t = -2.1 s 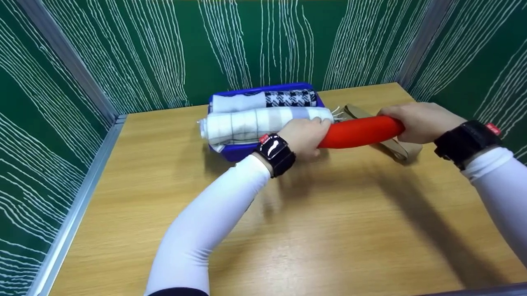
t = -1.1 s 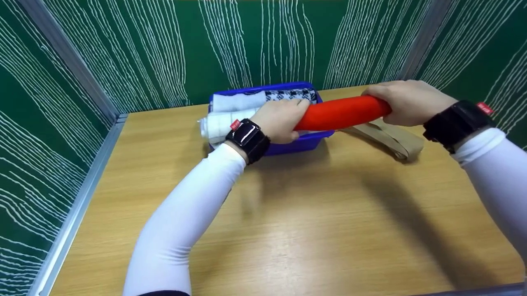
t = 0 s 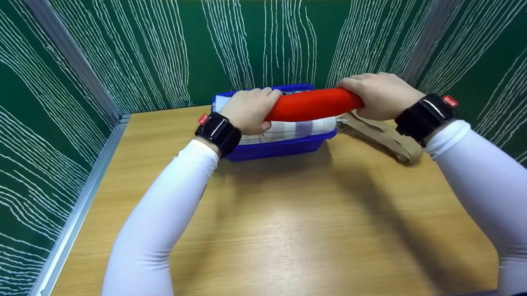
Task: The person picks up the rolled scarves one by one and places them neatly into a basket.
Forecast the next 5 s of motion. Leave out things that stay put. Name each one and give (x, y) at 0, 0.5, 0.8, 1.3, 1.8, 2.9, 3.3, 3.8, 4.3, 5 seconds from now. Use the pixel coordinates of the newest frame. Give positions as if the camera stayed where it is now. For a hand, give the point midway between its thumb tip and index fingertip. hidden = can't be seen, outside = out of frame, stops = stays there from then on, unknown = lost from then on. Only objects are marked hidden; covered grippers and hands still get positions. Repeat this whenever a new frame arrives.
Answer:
red rolled scarf: (310, 105) (300, 100) (295, 98) (285, 96) (280, 94) (273, 86) (269, 87) (268, 92) (268, 97) (268, 100)
left hand: (286, 111) (275, 104) (269, 101) (259, 100) (256, 98) (250, 90) (247, 91) (247, 94) (248, 99) (245, 102)
right hand: (361, 101) (350, 96) (345, 92) (333, 91) (328, 89) (318, 82) (312, 82) (308, 88) (309, 93) (308, 98)

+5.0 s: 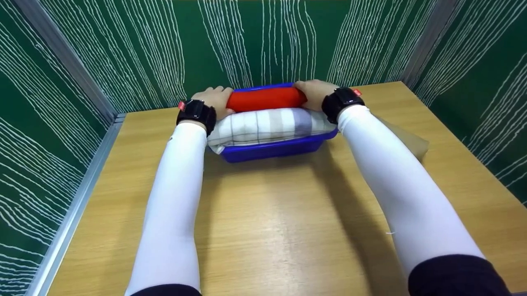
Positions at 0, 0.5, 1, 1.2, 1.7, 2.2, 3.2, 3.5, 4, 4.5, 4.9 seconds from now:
left hand: (243, 102) (241, 96) (240, 100) (240, 101) (240, 100) (239, 99) (245, 98) (249, 99) (256, 102) (266, 112) (274, 119)
right hand: (308, 97) (311, 96) (312, 96) (312, 97) (312, 96) (315, 94) (323, 87) (328, 88) (338, 89) (345, 94) (351, 98)

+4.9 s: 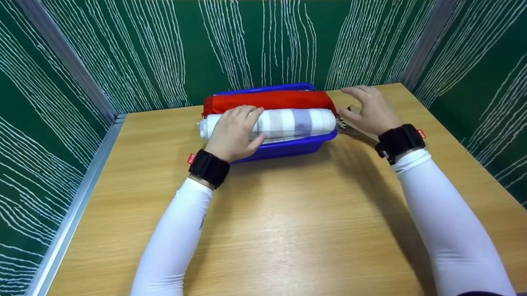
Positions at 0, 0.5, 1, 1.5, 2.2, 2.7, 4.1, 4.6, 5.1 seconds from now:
tan rolled scarf: (368, 137) (368, 137) (368, 137) (368, 137) (368, 137) (368, 137) (375, 136) (378, 140) (374, 146)
left hand: (275, 120) (286, 128) (295, 132) (300, 137) (309, 143) (317, 147) (337, 155) (347, 157) (354, 160)
right hand: (351, 100) (358, 105) (369, 110) (378, 116) (392, 127) (400, 133) (405, 141) (403, 144) (401, 148)

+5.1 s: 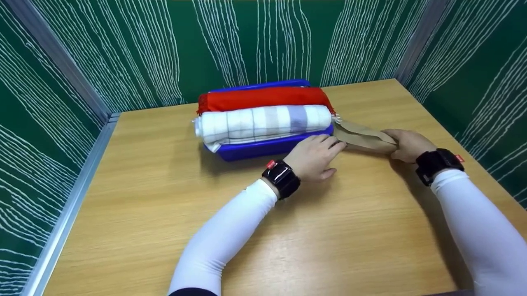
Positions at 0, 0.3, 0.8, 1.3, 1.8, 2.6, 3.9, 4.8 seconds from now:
tan rolled scarf: (371, 140) (370, 143) (366, 150) (362, 155) (359, 159) (357, 161) (358, 148) (355, 140)
left hand: (350, 156) (353, 159) (358, 160) (360, 160) (357, 163) (349, 160) (348, 152) (344, 145)
right hand: (396, 143) (397, 145) (395, 149) (390, 151) (385, 154) (383, 155) (383, 141) (381, 132)

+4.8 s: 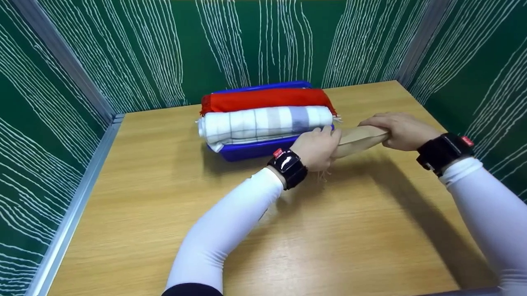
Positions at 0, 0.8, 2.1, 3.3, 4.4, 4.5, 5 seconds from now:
tan rolled scarf: (356, 141) (353, 132) (339, 119) (319, 113) (296, 110) (294, 110) (284, 105)
left hand: (345, 146) (343, 134) (328, 122) (306, 114) (287, 112) (283, 110) (271, 104)
right hand: (382, 133) (381, 124) (371, 114) (354, 108) (332, 106) (330, 105) (319, 101)

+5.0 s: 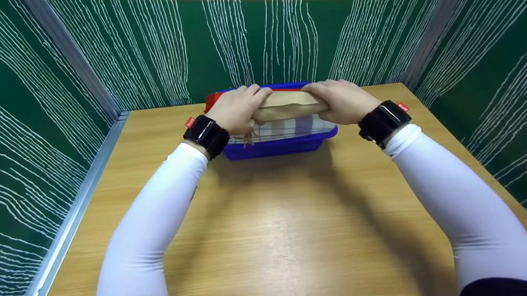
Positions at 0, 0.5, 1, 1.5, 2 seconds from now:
tan rolled scarf: (287, 105) (280, 99) (278, 92) (274, 96) (273, 100)
left hand: (274, 104) (267, 98) (265, 91) (261, 91) (261, 96)
right hand: (323, 102) (316, 96) (311, 91) (307, 92) (306, 97)

